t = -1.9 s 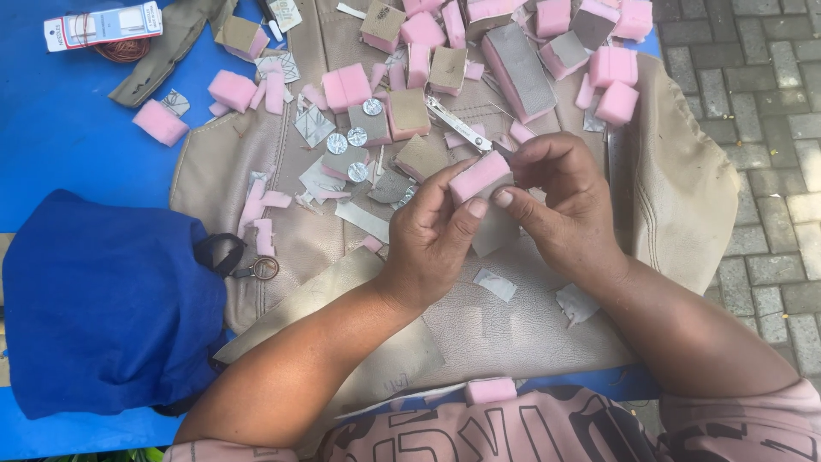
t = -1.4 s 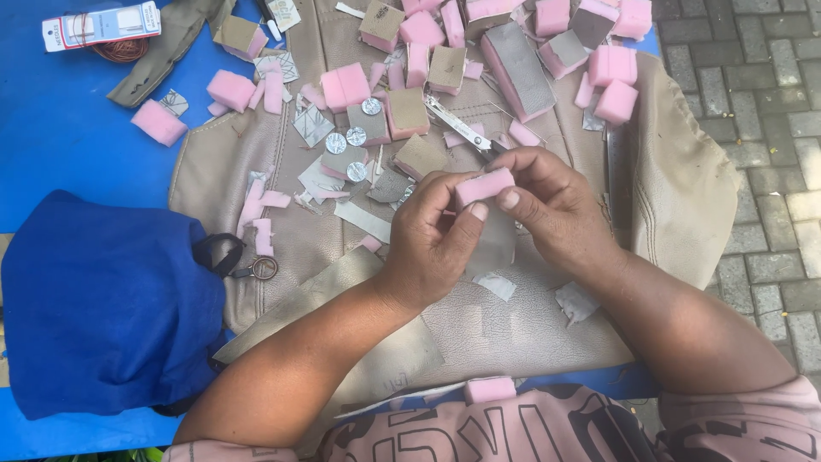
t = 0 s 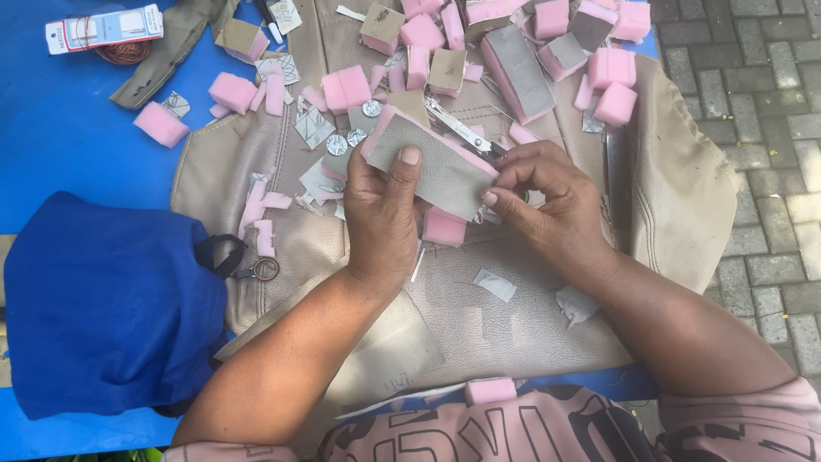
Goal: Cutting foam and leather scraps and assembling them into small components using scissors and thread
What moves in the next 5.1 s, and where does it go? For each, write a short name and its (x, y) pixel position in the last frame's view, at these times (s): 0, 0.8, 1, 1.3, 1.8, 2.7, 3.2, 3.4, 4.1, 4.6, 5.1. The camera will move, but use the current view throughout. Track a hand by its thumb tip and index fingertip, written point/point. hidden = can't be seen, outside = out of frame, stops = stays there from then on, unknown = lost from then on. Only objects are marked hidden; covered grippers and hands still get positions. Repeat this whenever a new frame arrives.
long pink foam block with grey leather faces: (430, 164) (436, 165) (435, 165) (442, 162) (458, 165) (455, 153) (468, 145) (470, 146) (457, 148) (443, 166) (387, 139)
left hand: (402, 147)/(393, 131) (414, 153)/(403, 129) (411, 149)/(400, 130) (413, 157)/(413, 141) (455, 180)/(443, 148) (466, 171)/(456, 160) (456, 188)/(455, 158) (458, 190)/(457, 159) (482, 187)/(463, 177) (484, 201)/(474, 195) (429, 154)/(424, 138)
right hand: (485, 190)/(498, 191) (491, 184)/(502, 185) (483, 203)/(511, 149) (463, 222)/(467, 178) (501, 210)/(485, 161) (499, 180)/(505, 165) (504, 174)/(504, 186) (503, 171)/(507, 182) (491, 190)/(504, 150) (489, 205)/(511, 153) (536, 172)/(528, 156)

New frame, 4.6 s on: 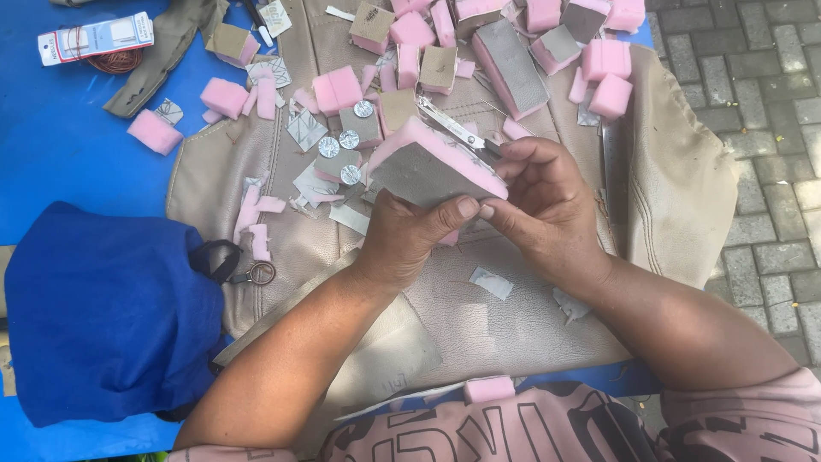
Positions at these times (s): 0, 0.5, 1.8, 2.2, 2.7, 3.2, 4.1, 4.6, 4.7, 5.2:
long pink foam block with grey leather faces: (434, 167) (375, 142) (335, 117) (341, 118) (348, 121) (354, 121) (376, 128) (383, 130) (390, 135) (397, 143)
scissors with black and green handles: (475, 141) (475, 141) (455, 160) stops
left hand: (475, 201)/(466, 195) (418, 156)/(412, 139) (389, 135)/(371, 108) (391, 144)/(377, 112) (399, 146)/(384, 113) (406, 152)/(397, 122) (415, 166)/(410, 129) (421, 176)/(419, 138) (426, 181)/(425, 142) (428, 191)/(432, 153)
right hand: (481, 205)/(502, 152) (529, 169)/(521, 153) (488, 228)/(505, 200) (484, 233)/(503, 206) (478, 236)/(503, 209) (469, 234)/(496, 207) (465, 232)/(490, 211) (465, 230)/(489, 213) (465, 233)/(487, 211) (461, 229)/(484, 217)

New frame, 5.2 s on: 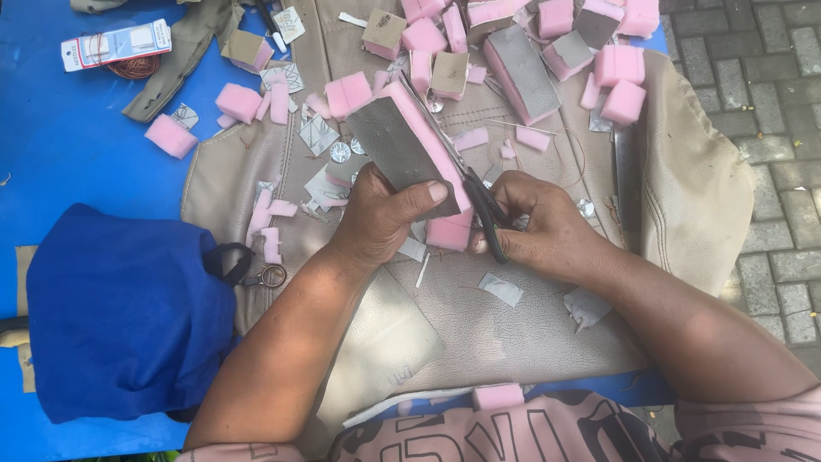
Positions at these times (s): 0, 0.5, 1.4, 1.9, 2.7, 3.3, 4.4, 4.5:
long pink foam block with grey leather faces: (408, 149) (415, 152) (417, 153) (451, 164) (438, 164) (442, 172) (363, 118) (365, 121)
scissors with black and green handles: (463, 169) (463, 166) (465, 162) (486, 143) (532, 117) (502, 144) (459, 175) (459, 175)
left hand: (438, 196)/(442, 159) (442, 200)/(449, 160) (446, 202)/(450, 162) (473, 192)/(462, 178) (470, 174)/(440, 125) (459, 182)/(455, 158) (388, 151)/(374, 85) (393, 156)/(381, 102)
right hand: (471, 234)/(494, 223) (472, 229)/(492, 226) (473, 230)/(488, 224) (478, 204)/(492, 162) (516, 189)/(509, 155) (481, 204)/(494, 171) (471, 252)/(495, 229) (467, 241)/(481, 223)

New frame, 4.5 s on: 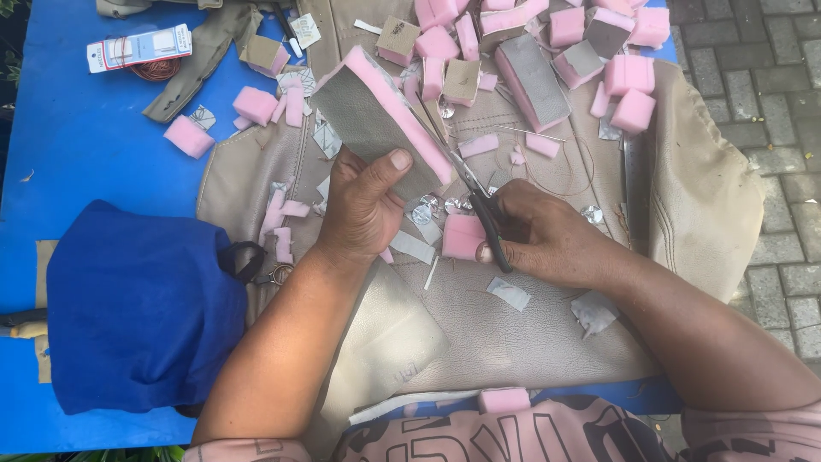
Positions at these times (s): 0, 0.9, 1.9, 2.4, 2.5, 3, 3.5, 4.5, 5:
long pink foam block with grey leather faces: (380, 124) (427, 154) (449, 165) (424, 149) (392, 116) (317, 109) (336, 106) (323, 121) (323, 121)
scissors with black and green handles: (470, 180) (479, 175) (489, 162) (506, 127) (507, 125) (498, 135) (507, 130) (495, 139) (484, 159)
left hand: (406, 159)/(395, 107) (450, 191)/(457, 151) (467, 208)/(476, 174) (423, 187)/(438, 136) (392, 147)/(395, 90) (299, 119)/(290, 97) (327, 135)/(332, 111) (415, 166)/(429, 161) (418, 166)/(434, 163)
right hand: (476, 244)/(489, 228) (478, 232)/(489, 231) (490, 220)/(501, 232) (513, 181)/(541, 169) (521, 190)/(545, 171) (532, 190)/(548, 166) (538, 180)/(558, 171) (541, 177)/(540, 169) (521, 199)/(516, 181)

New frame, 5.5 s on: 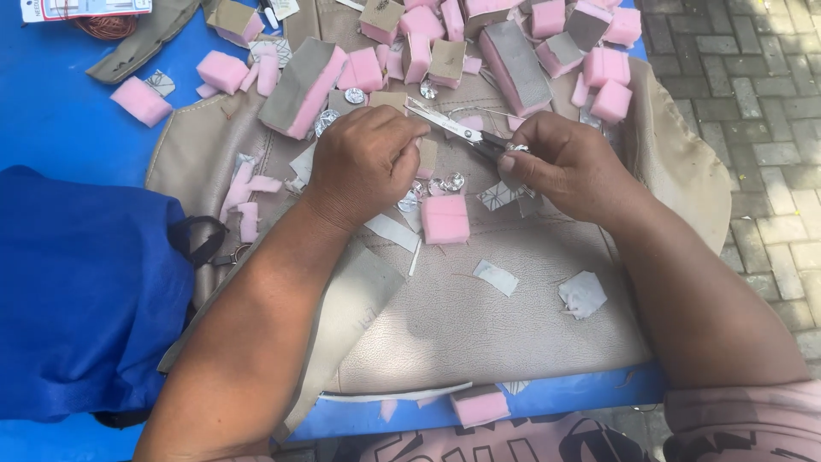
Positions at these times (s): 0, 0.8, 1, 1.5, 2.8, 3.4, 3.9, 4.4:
grey leather sheet: (344, 308) (344, 308) (344, 308) (344, 308) (344, 308) (342, 299) (400, 258) (462, 259)
sewing needle with thread: hidden hidden hidden hidden (536, 98) (386, 276) hidden hidden
patterned foil scrap: (498, 195) (484, 208) (480, 238) (367, 309) stops
left hand: (407, 134)/(422, 131) (494, 208)/(483, 218) (480, 240)/(498, 178) (481, 211)/(486, 186) (444, 172)/(448, 150) (359, 58)/(384, 57) (403, 162)/(389, 142) (427, 187)/(419, 157)
right hand: (504, 161)/(511, 161) (515, 156)/(521, 159) (541, 204)/(541, 203) (566, 140)/(551, 137) (560, 121)/(564, 118) (405, 283)/(428, 286) (515, 199)/(506, 198) (530, 162)/(521, 159)

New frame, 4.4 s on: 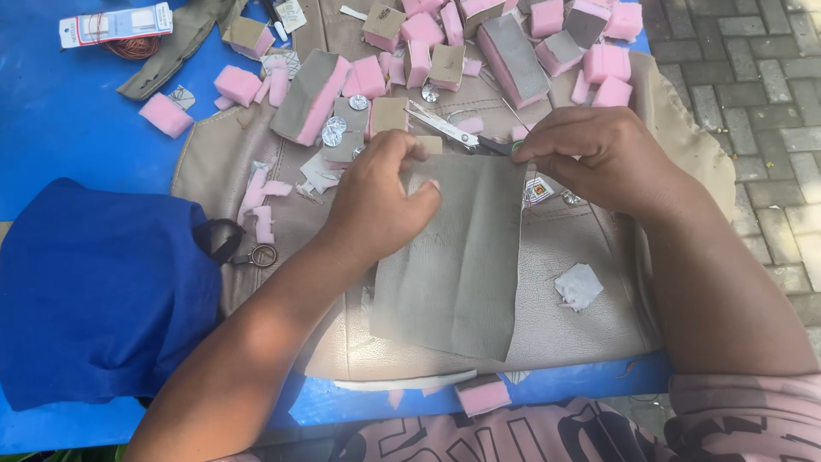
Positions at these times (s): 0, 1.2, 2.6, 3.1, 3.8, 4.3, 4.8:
grey leather sheet: (453, 254) (449, 270) (462, 279) (459, 273) (457, 278) (457, 277) (463, 271)
sewing needle with thread: hidden (471, 168) (453, 171) (453, 166) (467, 180) (467, 183) hidden
left hand: (428, 187)/(419, 158) (433, 175)/(438, 187) (436, 181)/(441, 170) (439, 181)/(429, 200) (435, 186)/(424, 207) (448, 189)/(456, 197) (443, 181)/(453, 192)
right hand: (526, 160)/(517, 158) (517, 161)/(488, 162) (491, 170)/(478, 176) (494, 171)/(467, 168) (506, 179)/(473, 172) (489, 175)/(470, 178) (478, 189)/(466, 175)

